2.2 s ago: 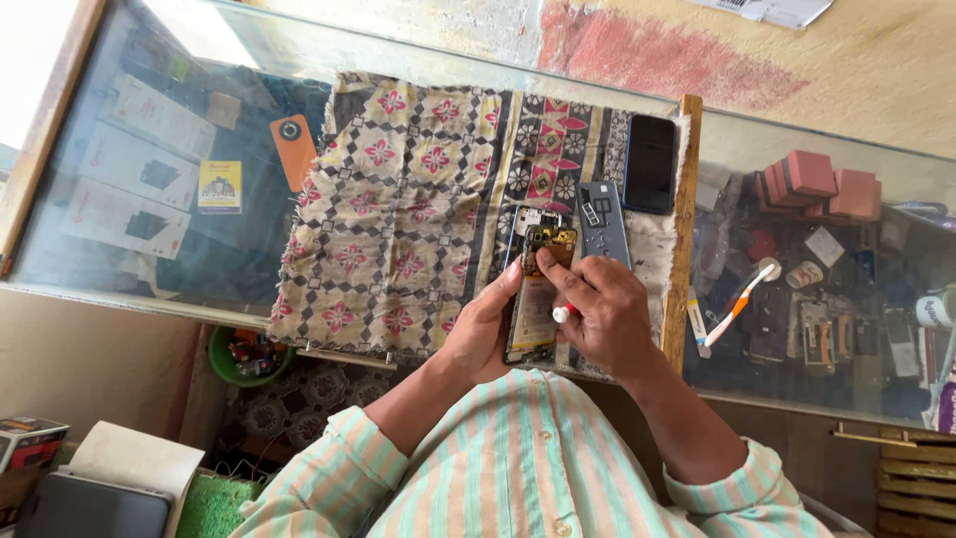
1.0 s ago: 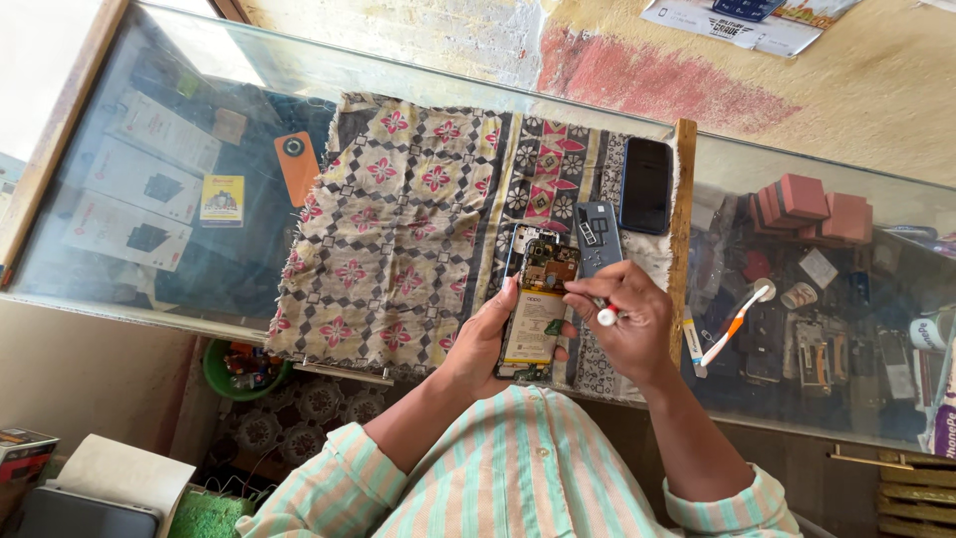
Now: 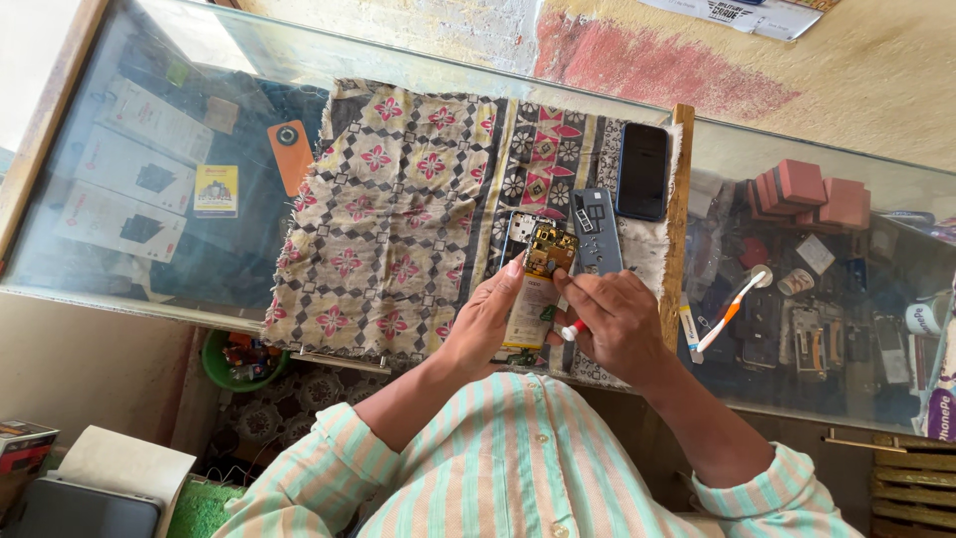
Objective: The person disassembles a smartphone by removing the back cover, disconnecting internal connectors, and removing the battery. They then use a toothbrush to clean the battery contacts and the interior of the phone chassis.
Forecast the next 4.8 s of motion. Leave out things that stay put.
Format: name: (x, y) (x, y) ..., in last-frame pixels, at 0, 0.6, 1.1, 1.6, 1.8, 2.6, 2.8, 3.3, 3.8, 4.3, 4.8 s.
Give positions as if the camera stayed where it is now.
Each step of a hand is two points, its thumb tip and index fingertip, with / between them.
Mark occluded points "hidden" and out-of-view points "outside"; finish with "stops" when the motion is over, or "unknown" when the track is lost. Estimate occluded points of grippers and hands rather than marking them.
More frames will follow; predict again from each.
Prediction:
opened smartphone: (538, 296) (553, 292) (549, 300) (551, 302) (552, 303) (538, 288) (539, 291) (519, 283) (496, 277) (516, 277) (533, 273)
red and white screwdriver: (575, 329) (619, 307) (640, 282) (634, 272) (624, 269) (633, 272) (620, 284) (565, 275) (551, 303) (556, 302) (562, 301)
left hand: (517, 262)/(559, 259) (533, 277)/(566, 246) (519, 267)/(572, 264) (527, 275)/(572, 256) (528, 272)/(573, 259) (519, 268)/(532, 264) (517, 275)/(524, 265) (514, 259)/(513, 260) (482, 235)/(494, 249) (494, 237)/(510, 251) (483, 232)/(509, 236)
right hand: (560, 310)/(559, 278) (583, 283)/(585, 271) (596, 283)/(605, 265) (583, 287)/(588, 264) (584, 286)/(584, 274) (652, 253)/(617, 260) (598, 289)/(604, 272) (562, 291)/(587, 311) (543, 325)/(579, 315) (548, 303)/(550, 271) (533, 290)/(548, 280)

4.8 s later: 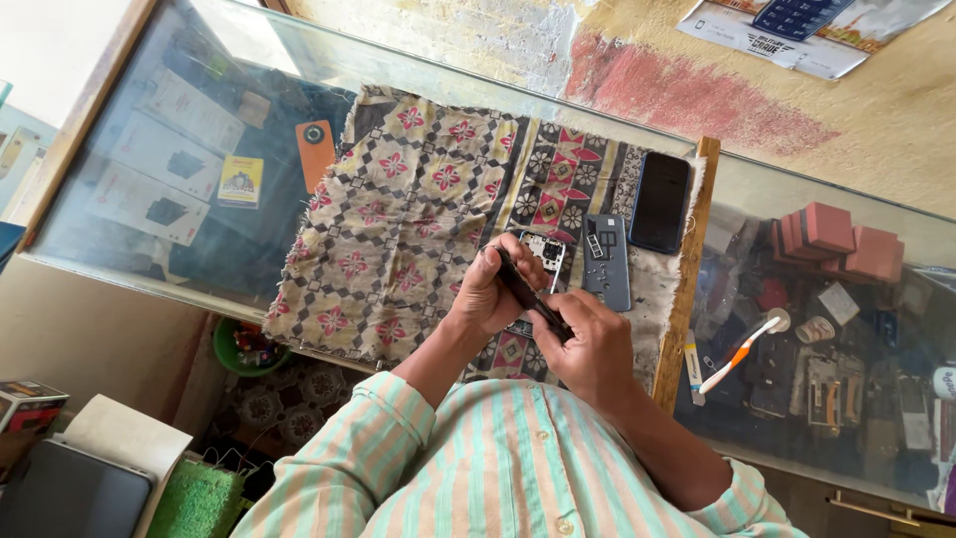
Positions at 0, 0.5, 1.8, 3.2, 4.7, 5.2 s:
opened smartphone: (533, 296) (526, 295) (523, 299) (523, 306) (523, 312) (523, 314)
left hand: (488, 251)/(514, 257) (516, 253)/(515, 258) (515, 253)/(516, 263) (515, 258)/(518, 271) (516, 268)/(518, 279) (516, 269)/(519, 283)
right hand: (532, 314)/(548, 305) (560, 283)/(540, 290) (546, 286)/(538, 289) (548, 292)/(540, 295) (545, 300)/(540, 301) (546, 303)/(542, 303)

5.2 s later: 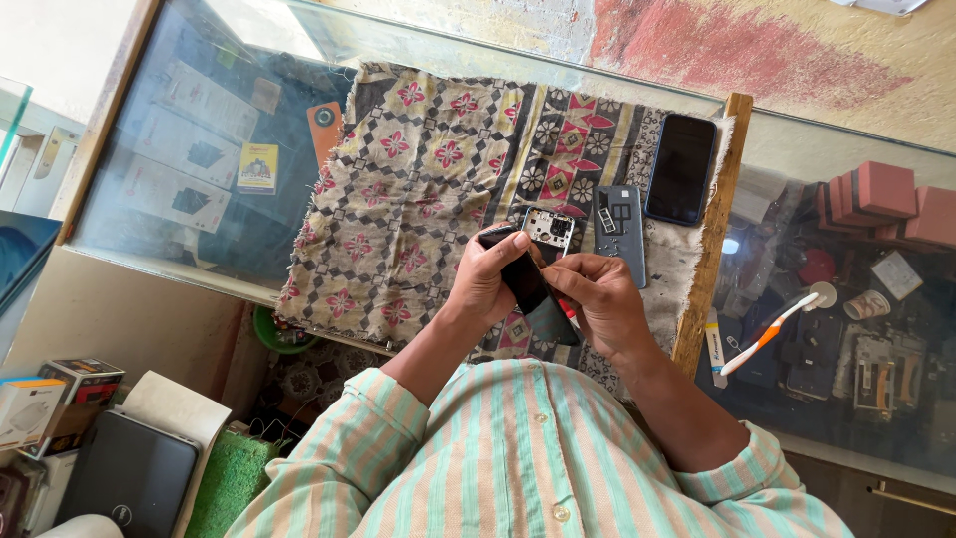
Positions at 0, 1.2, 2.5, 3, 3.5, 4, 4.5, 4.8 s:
opened smartphone: (529, 285) (537, 284) (549, 277) (555, 271) stops
left hand: (520, 235)/(524, 250) (535, 233)/(534, 244) (564, 221)/(559, 230) (591, 225)/(571, 240) (594, 228)/(581, 238) (596, 222)/(577, 239) (594, 219)/(578, 233) (594, 219)/(570, 237)
right hand: (554, 272)/(550, 273) (564, 270)/(559, 272) (576, 251)/(562, 254) (585, 253)/(567, 247) (586, 255)/(570, 248) (589, 250)/(569, 246) stops

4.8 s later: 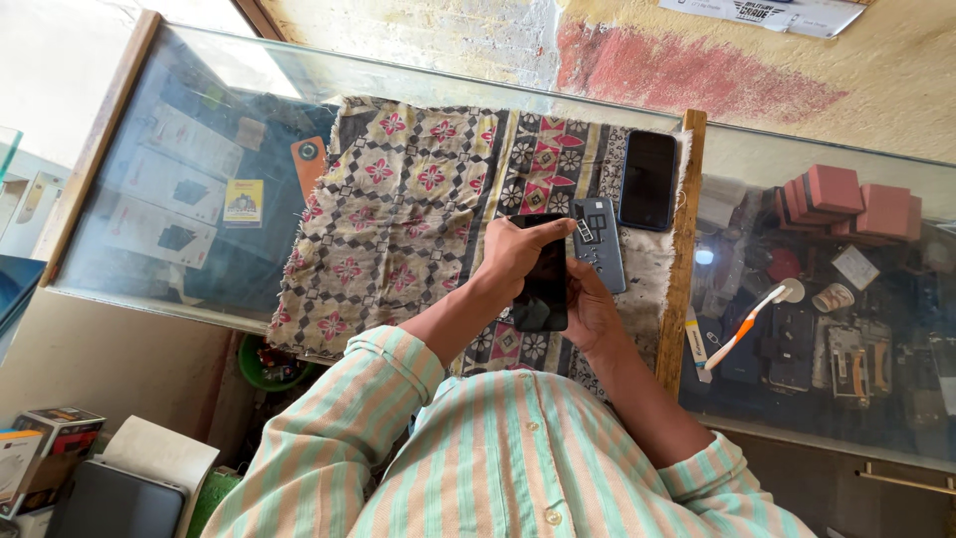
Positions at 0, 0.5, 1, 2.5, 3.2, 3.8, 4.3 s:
opened smartphone: (539, 272) (538, 271) (539, 272) (559, 271) stops
left hand: (571, 222)/(549, 241) (566, 220)/(546, 241) (567, 223)/(550, 240) (585, 223)/(570, 225) (590, 222)/(575, 232) stops
right hand: (565, 250)/(543, 247) (564, 247)/(544, 249) (567, 247)/(545, 247) (592, 244)/(573, 244) stops

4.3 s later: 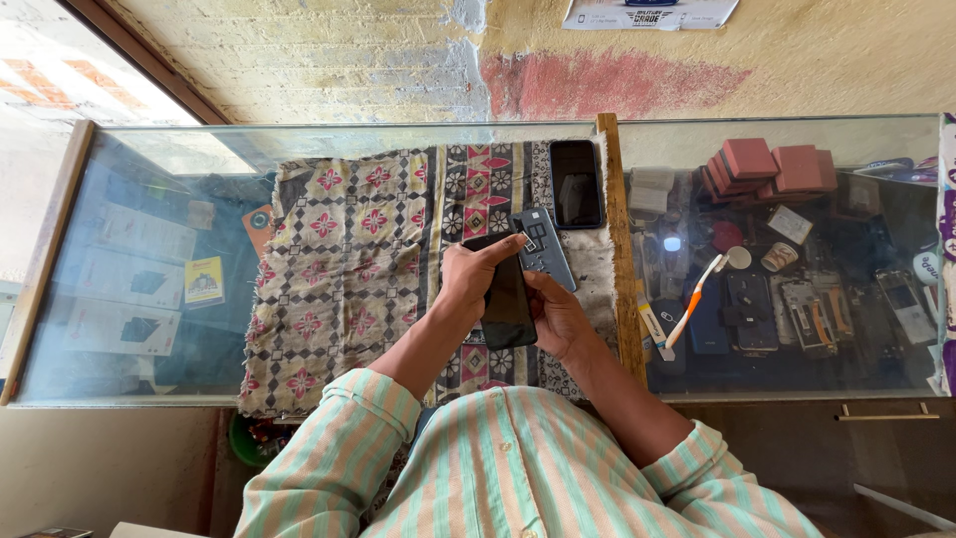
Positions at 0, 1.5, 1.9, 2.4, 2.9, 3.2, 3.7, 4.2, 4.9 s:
opened smartphone: (502, 290) (499, 291) (499, 290) (478, 300) (494, 284) (492, 285) (489, 284) (485, 296) (485, 304)
yellow and white phone battery: hidden hidden hidden hidden (495, 298) (493, 298) (490, 302) (486, 305) (488, 320)
left hand: (521, 238)/(506, 254) (515, 240)/(505, 254) (515, 238)/(509, 250) (412, 227)/(472, 244) (487, 284)/(498, 269) (491, 286)/(498, 257) (518, 285)/(454, 237) (440, 255)/(471, 234) (452, 268)/(488, 245)
right hand: (523, 264)/(508, 268) (521, 264)/(508, 268) (523, 264)/(508, 268) (505, 311)/(495, 307) (508, 309)/(503, 301) (509, 305)/(496, 296) (512, 295)/(496, 304) (503, 312)/(497, 311) (506, 291)/(505, 280)

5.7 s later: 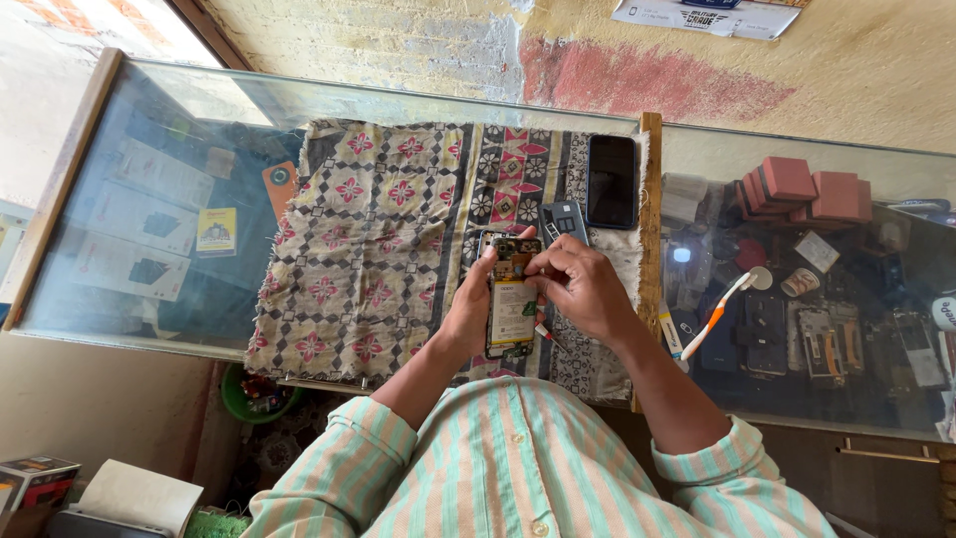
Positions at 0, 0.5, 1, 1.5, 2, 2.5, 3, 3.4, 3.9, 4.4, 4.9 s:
opened smartphone: (512, 297) (512, 297) (513, 297) (513, 297) (510, 280) (509, 281) (506, 284) (508, 287) (508, 297) (510, 303) (500, 325)
yellow and white phone battery: (512, 312) (511, 311) (514, 310) (513, 311) (511, 295) (511, 296) (509, 299) (511, 300) (510, 311) (513, 317) (539, 329)
left hand: (489, 249)/(530, 232) (491, 249)/(531, 234) (488, 243)/(530, 231) (496, 246)/(533, 231) (468, 244)/(530, 252) (470, 248)/(526, 249) (472, 254)/(520, 259) (468, 254)/(524, 254) (470, 264)/(528, 276) (475, 268)/(532, 275) (464, 289)/(514, 294)
right hand: (534, 282)/(531, 270) (528, 282)/(537, 276) (521, 281)/(513, 268) (516, 283)/(522, 276) (520, 297)/(539, 279) (534, 287)/(535, 277) (525, 297)/(531, 286) (529, 292)/(534, 293) (527, 302)/(534, 306) (527, 306)/(537, 313) (557, 326)/(564, 345)

